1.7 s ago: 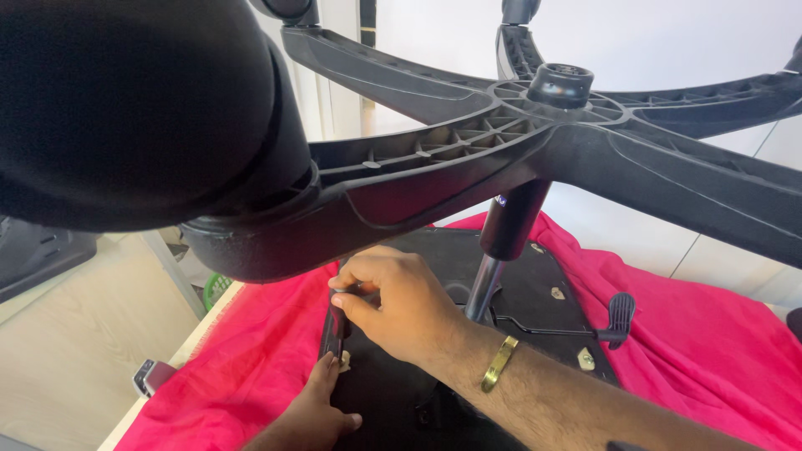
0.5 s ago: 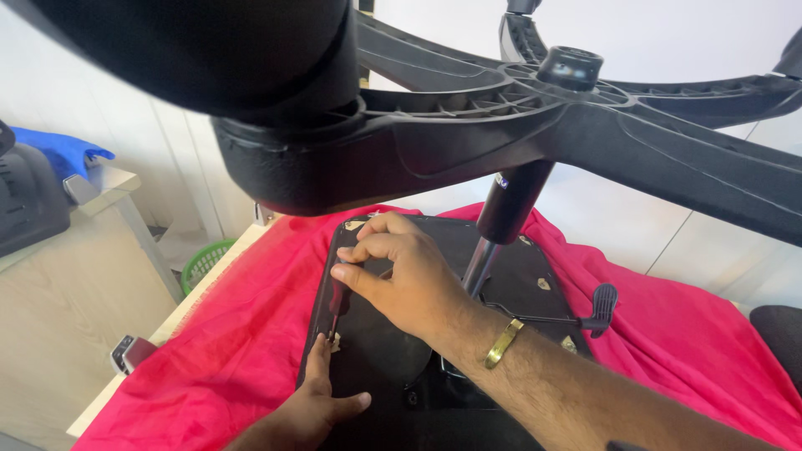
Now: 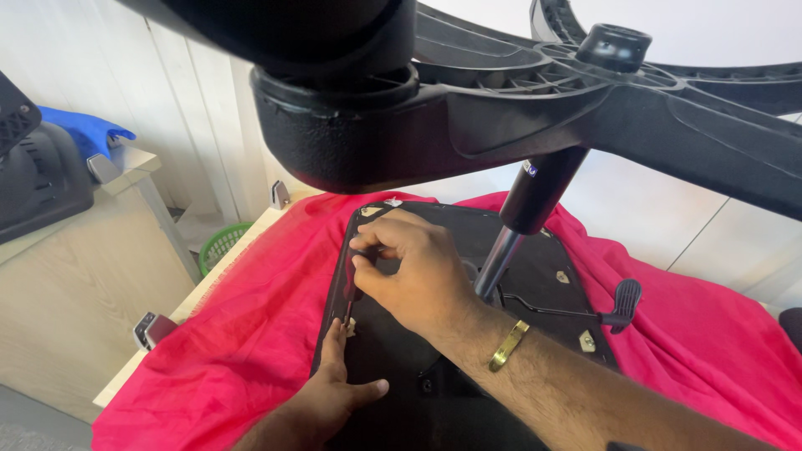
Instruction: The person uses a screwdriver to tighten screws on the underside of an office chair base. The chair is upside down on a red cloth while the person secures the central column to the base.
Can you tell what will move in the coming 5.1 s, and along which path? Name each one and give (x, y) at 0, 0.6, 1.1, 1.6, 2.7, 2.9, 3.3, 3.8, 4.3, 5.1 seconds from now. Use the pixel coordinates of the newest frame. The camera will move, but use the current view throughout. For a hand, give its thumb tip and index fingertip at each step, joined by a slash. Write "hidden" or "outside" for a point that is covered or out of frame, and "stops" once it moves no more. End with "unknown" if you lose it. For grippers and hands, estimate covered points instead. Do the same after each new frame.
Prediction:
screwdriver with black and dark red handle: (352, 286) (355, 277) (361, 276) (359, 273) (365, 271) stops
right hand: (355, 258)/(356, 244) (341, 270)/(356, 248) (361, 259)/(362, 243) (353, 259)/(359, 237) (362, 250)/(365, 238) (351, 253)/(363, 243) (357, 253)/(361, 241) (354, 257)/(362, 244) (347, 259)/(358, 244) (370, 252)/(367, 237)

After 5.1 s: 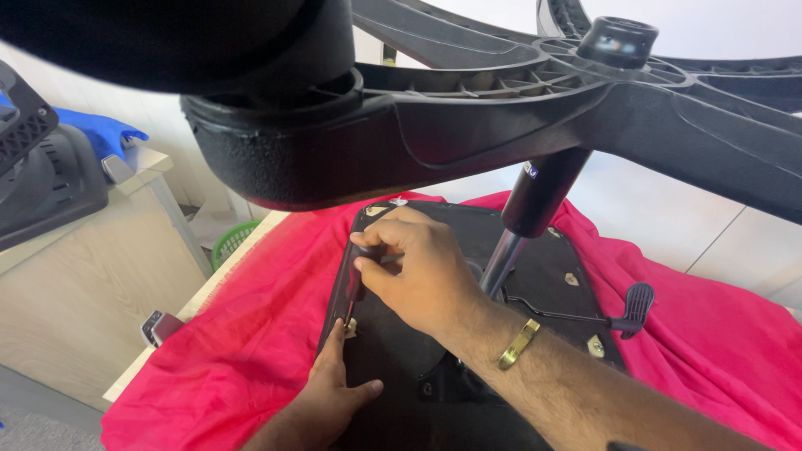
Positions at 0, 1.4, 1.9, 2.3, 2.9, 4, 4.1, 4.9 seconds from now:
right hand: (361, 260)/(358, 244) (363, 261)/(371, 256) (366, 263)/(363, 243) (359, 256)/(358, 245) (356, 260)/(354, 246) (364, 268)/(359, 249) (366, 270)/(359, 247) (367, 267)/(364, 239)

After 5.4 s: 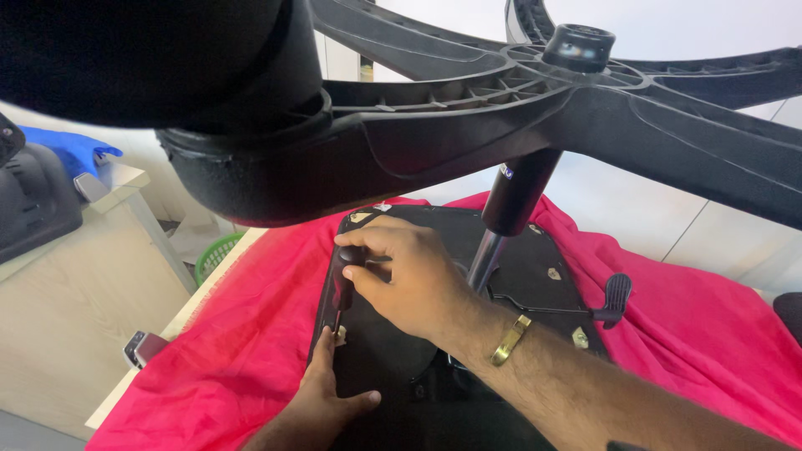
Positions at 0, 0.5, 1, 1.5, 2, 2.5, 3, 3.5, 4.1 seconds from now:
right hand: (350, 270)/(338, 245) (341, 273)/(345, 260) (350, 273)/(346, 257) (358, 267)/(355, 247) (344, 270)/(359, 256) (355, 270)/(355, 250) (356, 267)/(349, 250) (356, 265)/(364, 260) (360, 270)/(346, 251)

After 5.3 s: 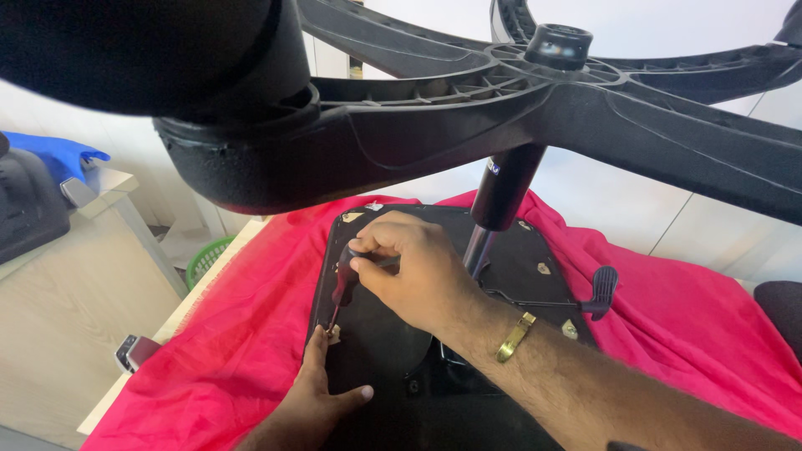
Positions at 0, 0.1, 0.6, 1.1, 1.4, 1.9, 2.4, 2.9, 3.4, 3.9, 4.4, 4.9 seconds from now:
right hand: (353, 262)/(354, 249) (364, 264)/(357, 241) (355, 272)/(363, 259) (353, 272)/(360, 260) (359, 275)/(358, 257) (352, 268)/(360, 260) (359, 267)/(355, 253) (344, 274)/(356, 263) (342, 277)/(345, 263) (333, 274)/(336, 252) (325, 274)/(337, 260) (335, 267)/(339, 258)

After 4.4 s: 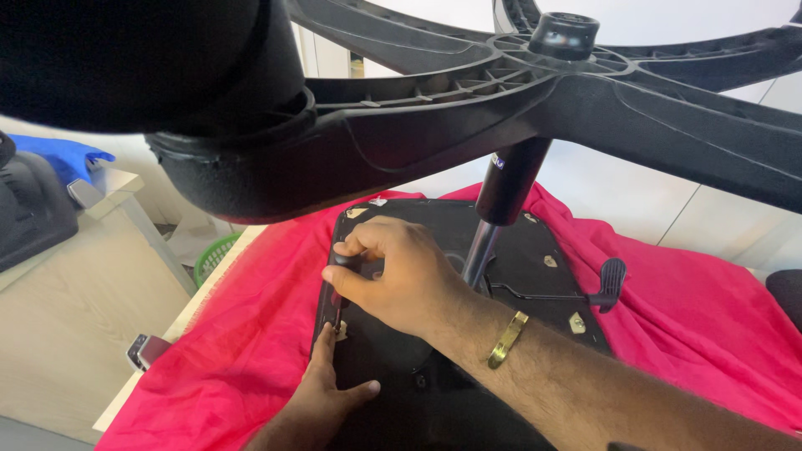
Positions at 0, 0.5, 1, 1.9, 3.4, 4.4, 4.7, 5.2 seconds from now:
right hand: (330, 276)/(341, 260) (339, 268)/(343, 259) (328, 272)/(329, 253) (334, 267)/(335, 253) (347, 258)/(341, 244) (349, 262)/(350, 246) (339, 264)/(349, 252) (327, 270)/(332, 255)

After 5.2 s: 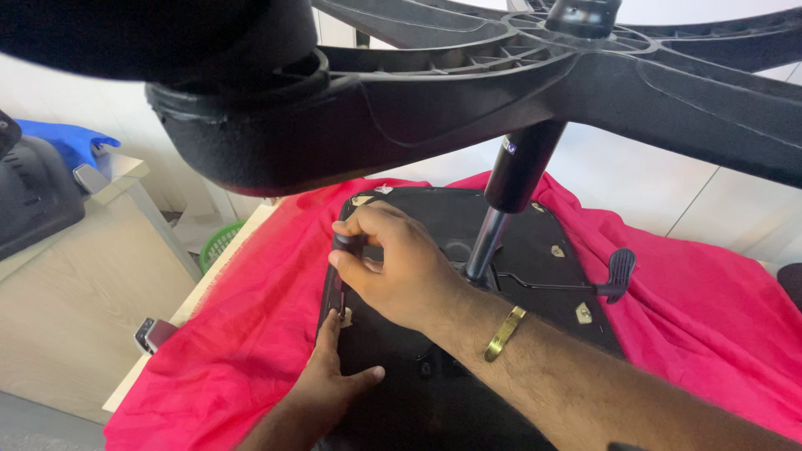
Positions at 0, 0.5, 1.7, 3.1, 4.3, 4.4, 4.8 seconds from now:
screwdriver with black and dark red handle: (343, 274) (340, 276) (357, 287) (349, 278) (340, 286) (340, 284) (347, 284)
left hand: (380, 374)/(344, 311) (385, 370)/(341, 308) (374, 370)/(328, 313) (370, 369)/(331, 318) (375, 378)/(340, 311) (378, 380)/(340, 309) (382, 392)/(344, 310)
right hand: (335, 256)/(339, 241) (329, 262)/(334, 248) (359, 276)/(359, 265) (345, 260)/(355, 240) (340, 261)/(355, 249) (346, 260)/(358, 250) (354, 264)/(365, 253)

